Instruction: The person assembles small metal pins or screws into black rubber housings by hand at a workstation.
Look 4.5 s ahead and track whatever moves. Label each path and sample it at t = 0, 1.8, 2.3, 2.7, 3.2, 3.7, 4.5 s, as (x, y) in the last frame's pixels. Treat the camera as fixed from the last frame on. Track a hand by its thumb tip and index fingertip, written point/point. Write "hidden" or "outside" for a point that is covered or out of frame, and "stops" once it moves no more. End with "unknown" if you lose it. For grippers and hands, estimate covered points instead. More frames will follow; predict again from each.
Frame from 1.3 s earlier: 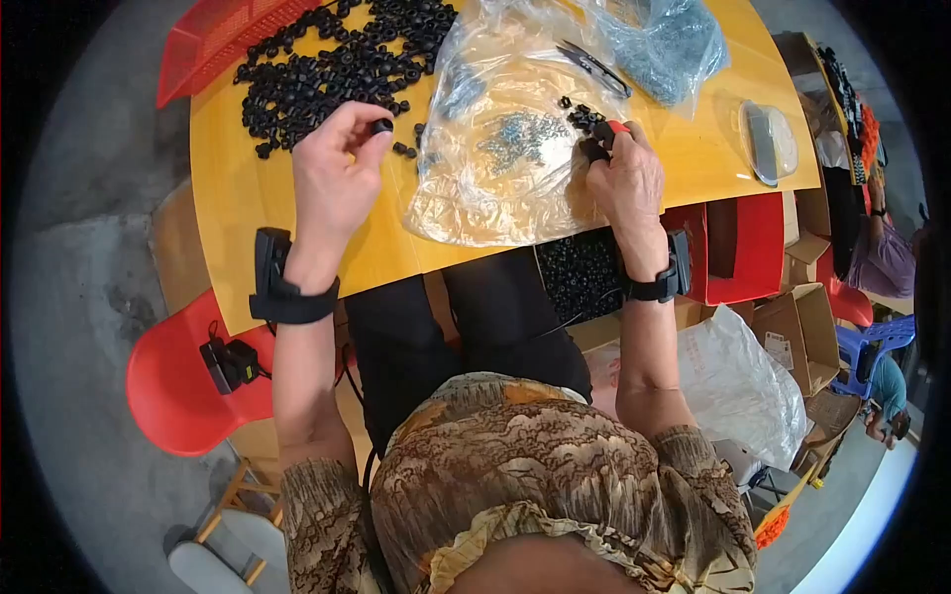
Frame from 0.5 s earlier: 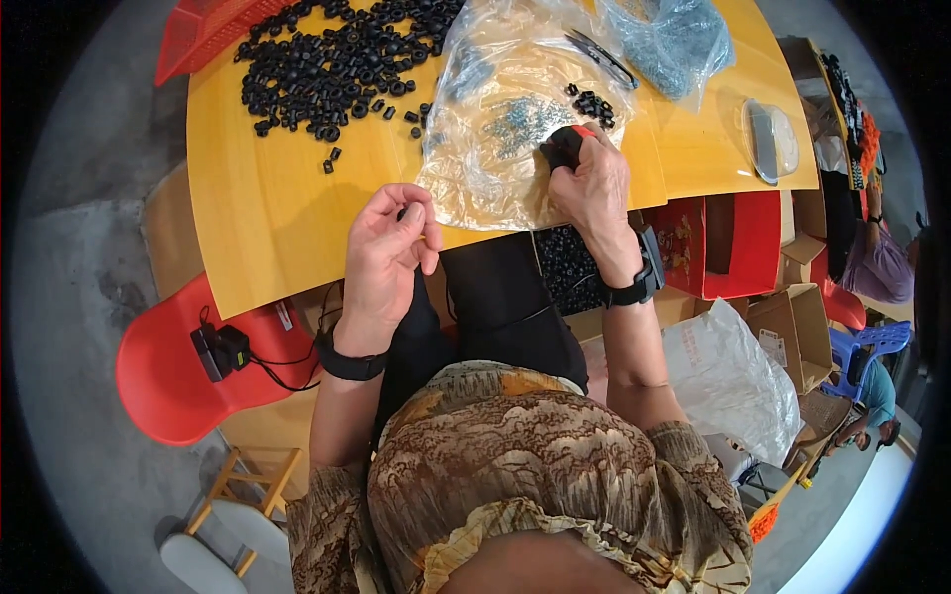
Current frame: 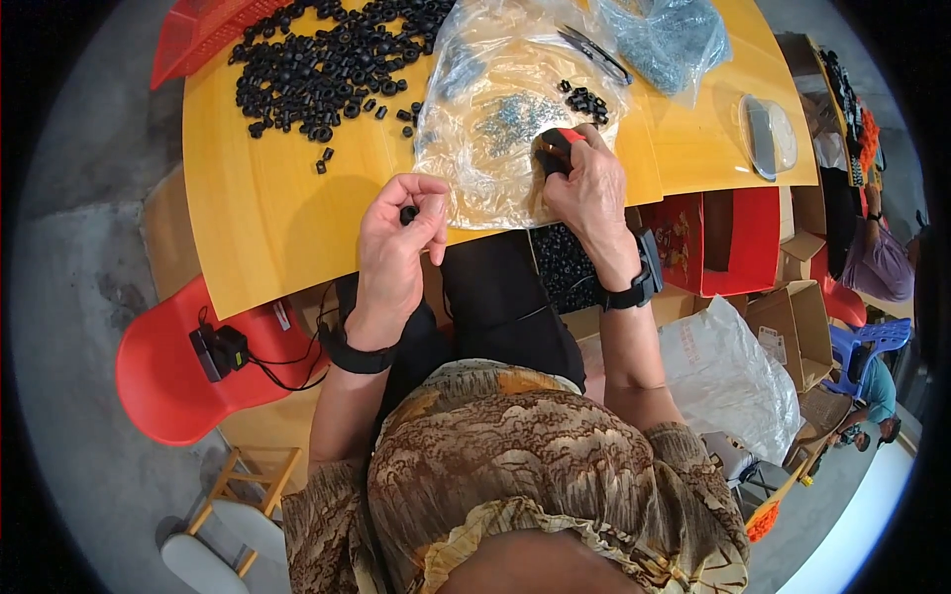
black rounded housing: (409, 215) (480, 271) (482, 271) (475, 262) (465, 261) (463, 267) (484, 303)
small metal spring: hidden (497, 273) (493, 277) (477, 262) (469, 263) (467, 266) (492, 303)
left hand: (436, 197)/(443, 188) (481, 277)/(485, 259) (485, 278)/(491, 264) (476, 265)/(486, 257) (463, 265)/(475, 257) (464, 272)/(473, 263) (489, 312)/(490, 292)
right hand: (564, 169)/(560, 154) (522, 285)/(517, 270) (520, 290)/(517, 276) (530, 287)/(519, 264) (615, 150)/(610, 135) (591, 178)/(595, 160) (517, 310)/(521, 297)

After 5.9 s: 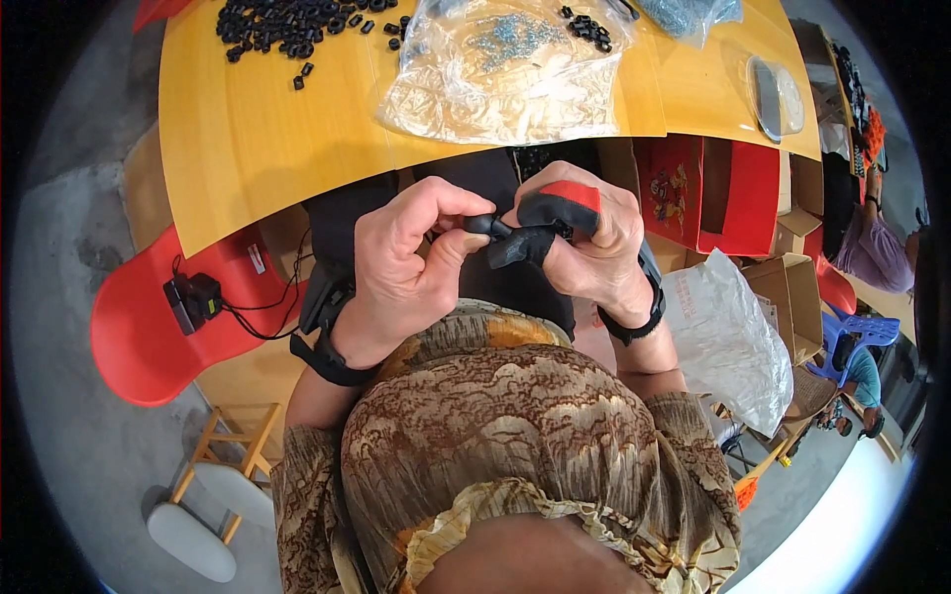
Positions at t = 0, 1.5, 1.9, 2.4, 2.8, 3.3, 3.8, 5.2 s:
black rounded housing: (478, 224) (496, 260) (501, 264) (501, 268) (506, 289) (507, 278) hidden (508, 279)
small black plastic plunger: (501, 230) (511, 263) (515, 267) (515, 273) (519, 296) hidden hidden (519, 289)
left hand: (475, 226)/(480, 214) (502, 250)/(501, 253) (507, 261)/(504, 258) (510, 270)/(502, 260) (523, 289)/(516, 283) (517, 292)/(534, 245) (492, 227)/(519, 214) (498, 277)/(506, 266)
right hand: (517, 231)/(521, 221) (544, 257)/(530, 250) (533, 259)/(532, 257) (520, 267)/(527, 256) (506, 297)/(498, 289) (512, 282)/(499, 279) (511, 260)/(491, 248) (514, 297)/(510, 258)

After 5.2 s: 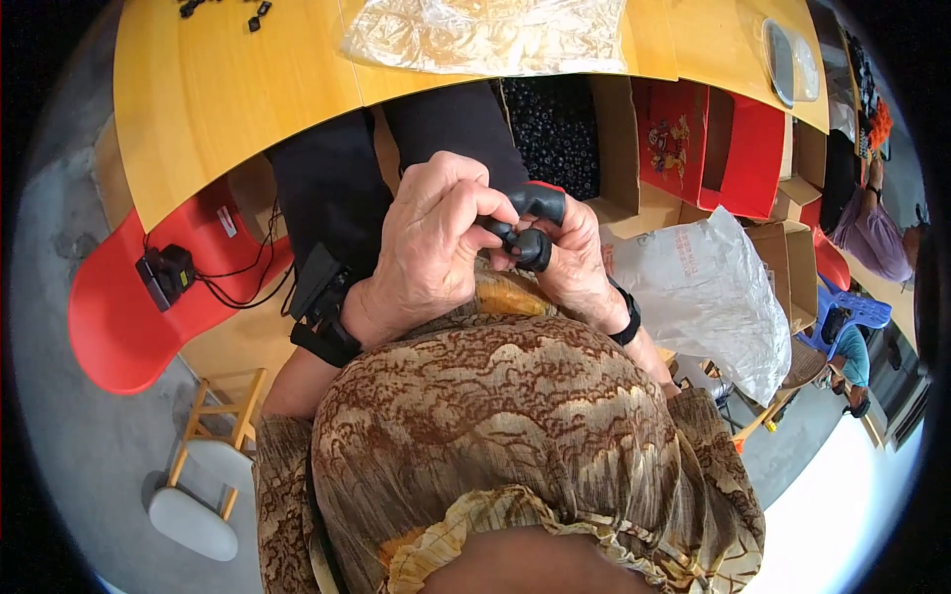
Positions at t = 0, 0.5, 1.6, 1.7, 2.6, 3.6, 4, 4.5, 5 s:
black rounded housing: (499, 229) (503, 231) (502, 234) (505, 243) (510, 267) (491, 258) hidden hidden hidden
small black plastic plunger: (511, 241) (516, 240) (516, 241) (519, 247) (523, 277) hidden hidden hidden hidden
left hand: (487, 227)/(496, 214) (504, 225)/(499, 213) (486, 231)/(499, 226) (488, 240)/(503, 235) (522, 271)/(518, 243) (510, 318)/(534, 221) (465, 162)/(495, 178) (404, 124)/(427, 116) (321, 8)/outside
right hand: (505, 250)/(502, 205) (511, 256)/(506, 205) (544, 241)/(535, 225) (545, 247)/(534, 237) (514, 297)/(492, 219) (490, 281)/(477, 241) (474, 199)/(468, 206) (599, 152)/(599, 125) (640, 90)/(648, 60)

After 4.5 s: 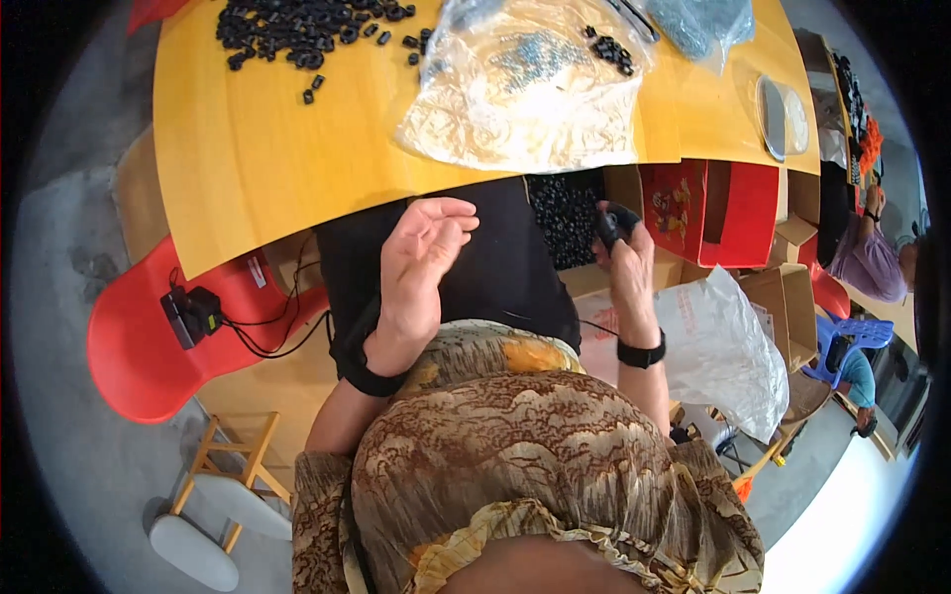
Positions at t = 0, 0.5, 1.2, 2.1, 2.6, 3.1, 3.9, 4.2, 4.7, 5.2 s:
clear plastic bowl of black housings: hidden hidden hidden outside outside outside (220, 140) (254, 135) (305, 60) (312, 51)
left hand: (451, 218)/(467, 208) (371, 93)/(360, 75) (365, 55)/(364, 29) outside outside outside (180, 206)/(185, 160) (212, 198)/(214, 158) (250, 125)/(254, 97) (292, 143)/(276, 112)
right hand: (608, 228)/(608, 202) (645, 174)/(653, 145) (633, 96)/(636, 86) (621, 107)/(626, 88) (610, 122)/(619, 94) (608, 116)/(619, 89) (616, 101)/(626, 94) (617, 100)/(624, 86) (613, 103)/(622, 96) (556, 98)/(553, 76)

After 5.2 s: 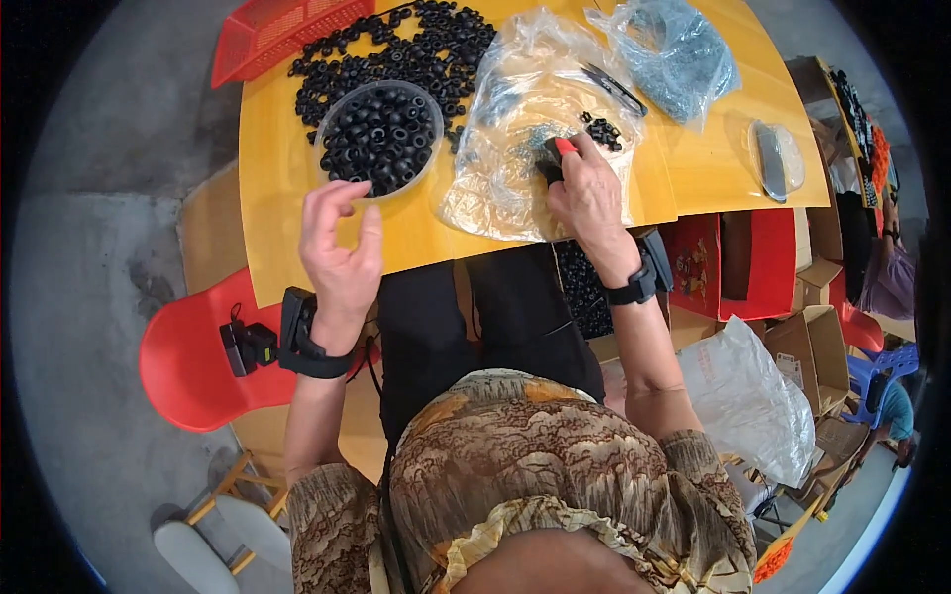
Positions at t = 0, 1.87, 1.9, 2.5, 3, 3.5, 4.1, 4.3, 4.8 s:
small tangled metal springs: hidden (557, 154) (559, 152) (523, 183) (524, 190) (526, 196) (530, 205) (530, 203) (523, 200)
left hand: (366, 207)/(356, 182) (382, 159)/(377, 142) (382, 160)/(377, 142) (520, 188)/(521, 189) (516, 187)/(522, 188) (521, 196)/(521, 202) (522, 208)/(522, 209) (525, 211)/(524, 209) (517, 204)/(516, 199)
right hand: (569, 176)/(565, 158) (569, 169)/(568, 153) (569, 168)/(570, 150) (551, 202)/(531, 173) (537, 200)/(536, 184) (541, 201)/(541, 189) (548, 207)/(549, 200) (545, 208)/(548, 200) (541, 209)/(529, 208)

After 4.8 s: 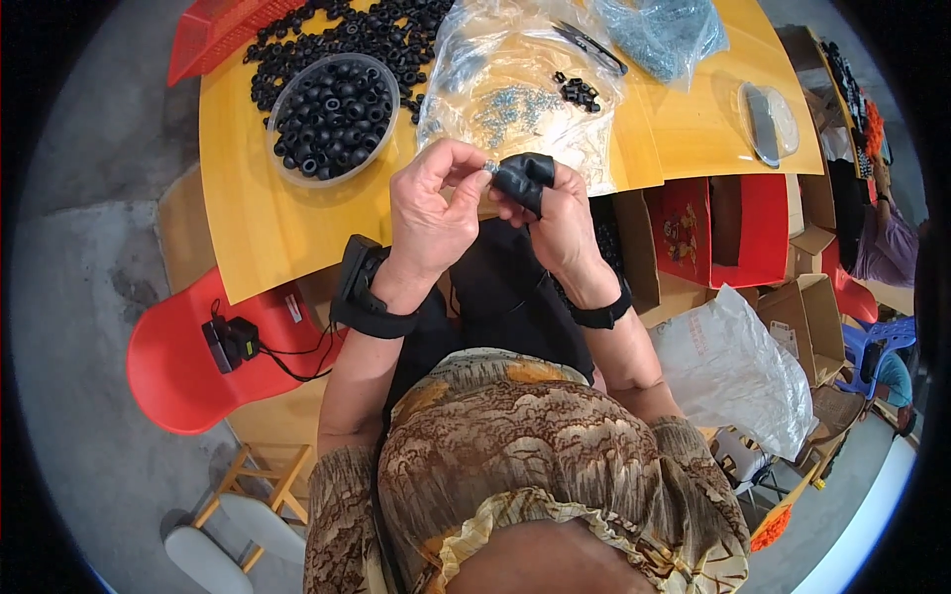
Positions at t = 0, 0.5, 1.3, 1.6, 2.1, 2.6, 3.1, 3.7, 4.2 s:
small tangled metal springs: (492, 168) (487, 173) (487, 193) (491, 212) (495, 249) (509, 313) (510, 325) (509, 311) (511, 303)
left hand: (486, 172)/(484, 167) (480, 178)/(477, 175) (470, 195)/(477, 193) (484, 204)/(485, 204) (483, 242)/(481, 243) (501, 311)/(494, 314) (497, 328)/(496, 327) (497, 307)/(495, 301) (506, 299)/(505, 289)
right hand: (513, 176)/(499, 176) (503, 183)/(500, 176) (527, 216)/(514, 194) (516, 242)/(520, 231) (517, 256)/(522, 226) (527, 325)/(533, 311) (545, 326)/(547, 327) (537, 314)/(542, 319) (532, 308)/(551, 296)

